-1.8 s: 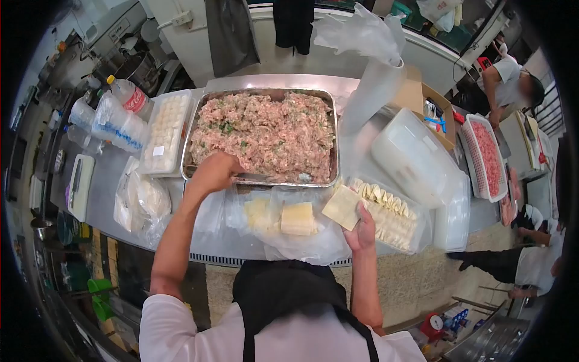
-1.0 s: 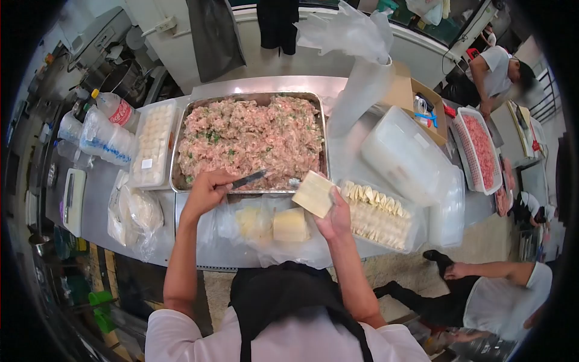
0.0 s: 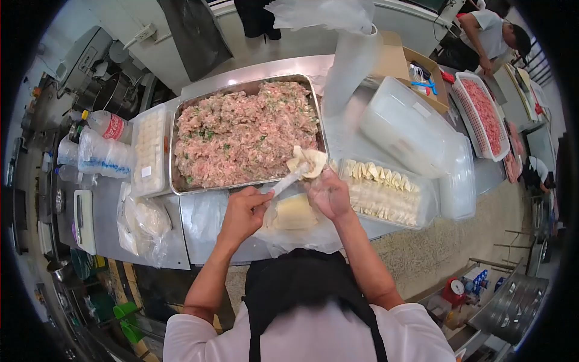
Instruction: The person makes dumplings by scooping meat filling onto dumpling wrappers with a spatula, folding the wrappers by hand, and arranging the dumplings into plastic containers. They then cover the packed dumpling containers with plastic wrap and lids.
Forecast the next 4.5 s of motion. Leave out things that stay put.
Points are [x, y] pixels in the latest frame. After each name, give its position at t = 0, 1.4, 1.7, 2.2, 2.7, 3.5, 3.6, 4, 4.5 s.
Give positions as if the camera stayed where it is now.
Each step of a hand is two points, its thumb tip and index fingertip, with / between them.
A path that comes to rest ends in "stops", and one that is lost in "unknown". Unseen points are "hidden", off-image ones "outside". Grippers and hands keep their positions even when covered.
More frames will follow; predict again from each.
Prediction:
metal filling spatula: [285, 183] [268, 190] [251, 191] [228, 193] [245, 174] [246, 178] [246, 181] [281, 197] [249, 186]
square yellow dumpling wrapper: [308, 162] [420, 182] [414, 185] stops
square yellow dumpling wrapper: hidden hidden hidden [290, 208] [291, 208] [315, 198] [309, 199] [309, 184] [337, 184]
left hand: [267, 204]/[274, 191] [246, 220]/[251, 205] [234, 221]/[237, 205] [222, 221]/[222, 208] [232, 180]/[231, 180] [233, 183]/[239, 181] [234, 189]/[239, 188] [267, 210]/[271, 201] [237, 201]/[244, 194]
right hand: [323, 171]/[310, 155] [410, 185]/[418, 179] [410, 185]/[416, 178] [292, 220]/[292, 218] [292, 219]/[292, 217] [330, 192]/[317, 181] [324, 193]/[309, 185] [324, 178]/[306, 169] [353, 178]/[339, 167]

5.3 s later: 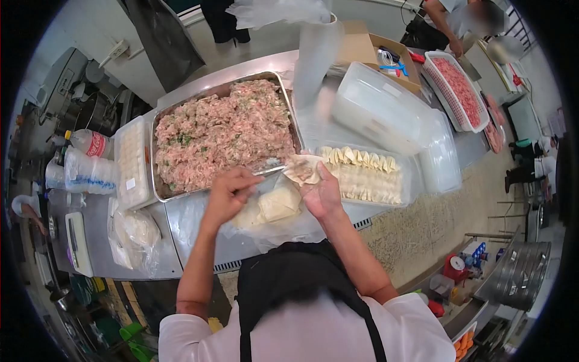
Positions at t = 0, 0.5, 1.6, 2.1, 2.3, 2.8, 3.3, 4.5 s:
metal filling spatula: [268, 172] [288, 179] [259, 175] [218, 194] [242, 176] [268, 161] [282, 174] [249, 175]
square yellow dumpling wrapper: [305, 169] [299, 164] [277, 166] [315, 163] [330, 163] [340, 168] [321, 161] [336, 169]
left hand: [254, 192]/[262, 179] [262, 203]/[271, 188] [239, 202]/[244, 182] [206, 223]/[208, 201] [222, 198]/[229, 179] [247, 170]/[260, 160] [258, 200]/[269, 185] [229, 204]/[235, 184]
right hand: [320, 161]/[303, 152] [313, 156]/[296, 149] [289, 155]/[275, 152] [328, 152]/[314, 144] [343, 153]/[331, 145] [353, 162]/[344, 152] [332, 153]/[317, 145] [324, 166]/[319, 170]

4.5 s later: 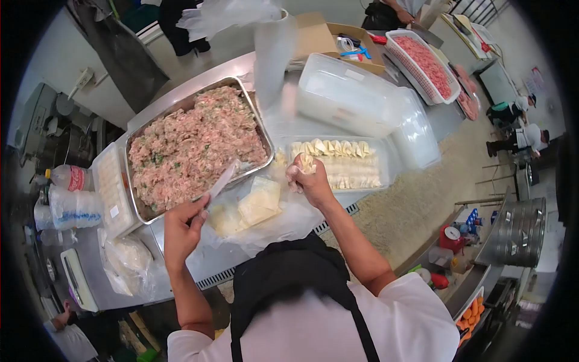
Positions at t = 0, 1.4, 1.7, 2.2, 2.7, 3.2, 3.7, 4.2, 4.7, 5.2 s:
metal filling spatula: [220, 184] [233, 196] [232, 198] [232, 198] [231, 202] [207, 216] [205, 219] [236, 211] [243, 206] [235, 210]
square yellow dumpling wrapper: [306, 164] [375, 147] [370, 149] [374, 150] hidden hidden hidden hidden hidden hidden
left hand: [206, 216]/[208, 196] [217, 227]/[219, 208] [217, 227]/[218, 208] [217, 229]/[219, 209] [218, 231]/[218, 212] [198, 243]/[196, 225] [198, 243]/[197, 226] [227, 239]/[225, 222] [234, 237]/[232, 219] [226, 239]/[223, 222]
right hand: [293, 162]/[289, 167] [371, 149]/[373, 144] [369, 152]/[368, 143] [375, 158]/[374, 143] [361, 162]/[360, 147] [361, 173]/[362, 160] [369, 166]/[367, 148] [367, 161]/[362, 143] [350, 162]/[343, 142] [323, 160]/[312, 145]

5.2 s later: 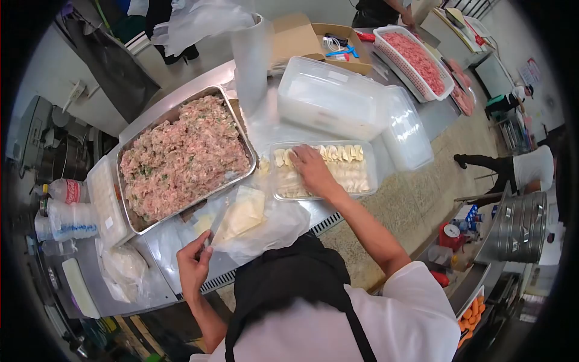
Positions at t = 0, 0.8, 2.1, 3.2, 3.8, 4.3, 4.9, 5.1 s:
metal filling spatula: [218, 221] [218, 217] [171, 183] [194, 194] [225, 193] [183, 195] [200, 192] [183, 192]
square yellow dumpling wrapper: hidden hidden [262, 190] [274, 185] [250, 176] [260, 173] [248, 179] [251, 180]
left hand: [210, 250]/[207, 232] [209, 245]/[208, 228] [174, 202]/[179, 188] [187, 201]/[194, 189] [212, 219]/[215, 207] [167, 207]/[171, 201] [182, 209]/[188, 196] [168, 209]/[173, 200]
right hand: [306, 167]/[294, 152] [358, 152]/[359, 145] [275, 172]/[261, 176] [286, 175]/[273, 172] [257, 164]/[242, 159] [270, 160]/[257, 156] [260, 164]/[244, 160] [261, 164]/[246, 160]

